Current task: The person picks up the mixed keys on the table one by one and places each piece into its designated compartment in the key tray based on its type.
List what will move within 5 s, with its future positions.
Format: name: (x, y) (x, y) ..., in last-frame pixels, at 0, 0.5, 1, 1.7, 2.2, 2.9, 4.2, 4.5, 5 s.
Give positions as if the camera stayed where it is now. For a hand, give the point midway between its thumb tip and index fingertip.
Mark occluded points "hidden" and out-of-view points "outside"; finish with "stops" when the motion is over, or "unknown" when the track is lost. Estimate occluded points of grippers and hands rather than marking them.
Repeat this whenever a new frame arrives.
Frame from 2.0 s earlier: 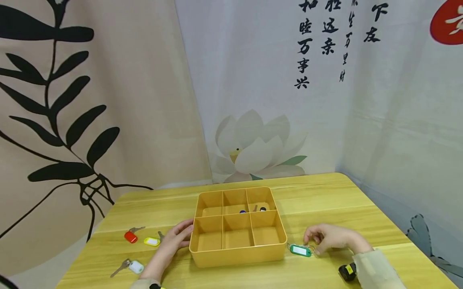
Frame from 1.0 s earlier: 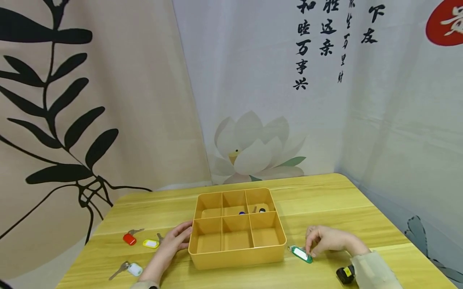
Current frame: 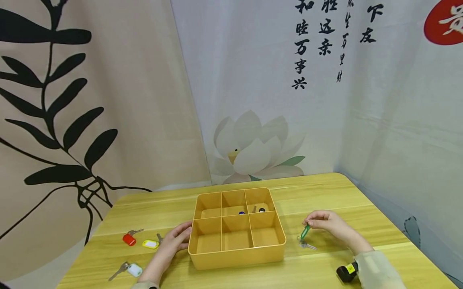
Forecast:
key with green tag: (305, 236) (309, 232) (313, 221) (315, 204) (317, 197) (314, 188) (308, 185) (308, 183) (306, 182)
right hand: (302, 222) (304, 217) (307, 208) (311, 190) (312, 183) (311, 174) (303, 170) stops

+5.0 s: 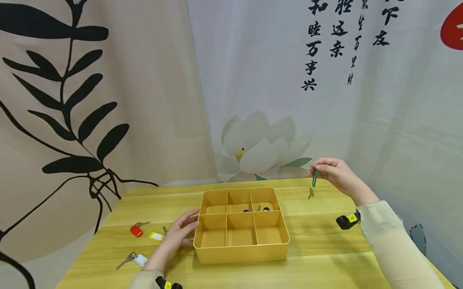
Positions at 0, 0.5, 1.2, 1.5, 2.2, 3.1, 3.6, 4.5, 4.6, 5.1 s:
key with green tag: (313, 182) (314, 181) (309, 180) (308, 176) (300, 175) (294, 178) (292, 180) (289, 183) (289, 184) (287, 187)
right hand: (309, 168) (309, 167) (304, 166) (302, 161) (294, 161) (288, 164) (285, 165) (282, 168) (282, 169) (280, 173)

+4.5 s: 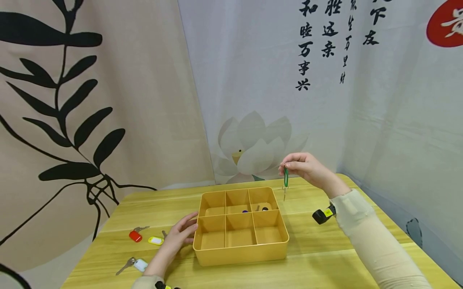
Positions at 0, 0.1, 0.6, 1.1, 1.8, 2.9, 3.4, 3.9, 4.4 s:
key with green tag: (286, 181) (286, 182) (284, 186) (282, 190) (279, 192) (279, 196) (276, 198) (273, 200) (270, 204)
right hand: (279, 167) (279, 168) (276, 171) (275, 175) (271, 178) (270, 182) (268, 184) (264, 189) (261, 193)

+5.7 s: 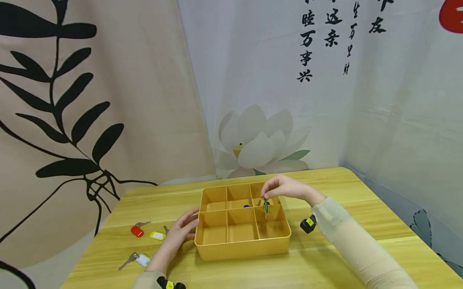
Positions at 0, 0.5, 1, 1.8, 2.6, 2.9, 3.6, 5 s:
key with green tag: (266, 209) (264, 210) (261, 212) (258, 215) (259, 222) (263, 224) stops
right hand: (259, 197) (256, 199) (254, 201) (249, 204) (251, 205) (251, 202) (251, 198) (283, 190)

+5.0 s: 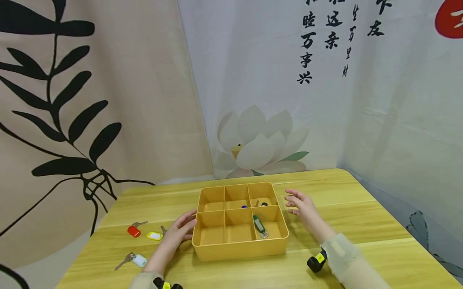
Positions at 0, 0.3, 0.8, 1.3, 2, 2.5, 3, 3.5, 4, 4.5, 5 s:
left hand: (192, 214) (192, 215) (193, 216) (193, 216) (193, 216) (193, 217) (179, 215) (149, 213) (132, 215) (128, 220) (129, 222)
right hand: (281, 192) (280, 197) (272, 206) (273, 205) stops

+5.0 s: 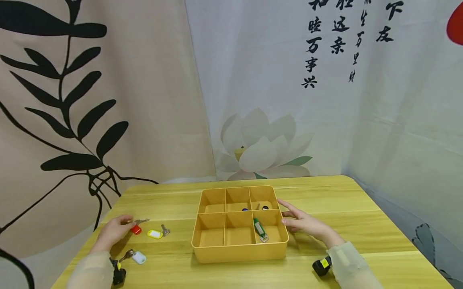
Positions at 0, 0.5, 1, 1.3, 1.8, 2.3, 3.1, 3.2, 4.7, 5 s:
left hand: (130, 219) (132, 221) (131, 223) (129, 224) (128, 220) (130, 217) (130, 212) stops

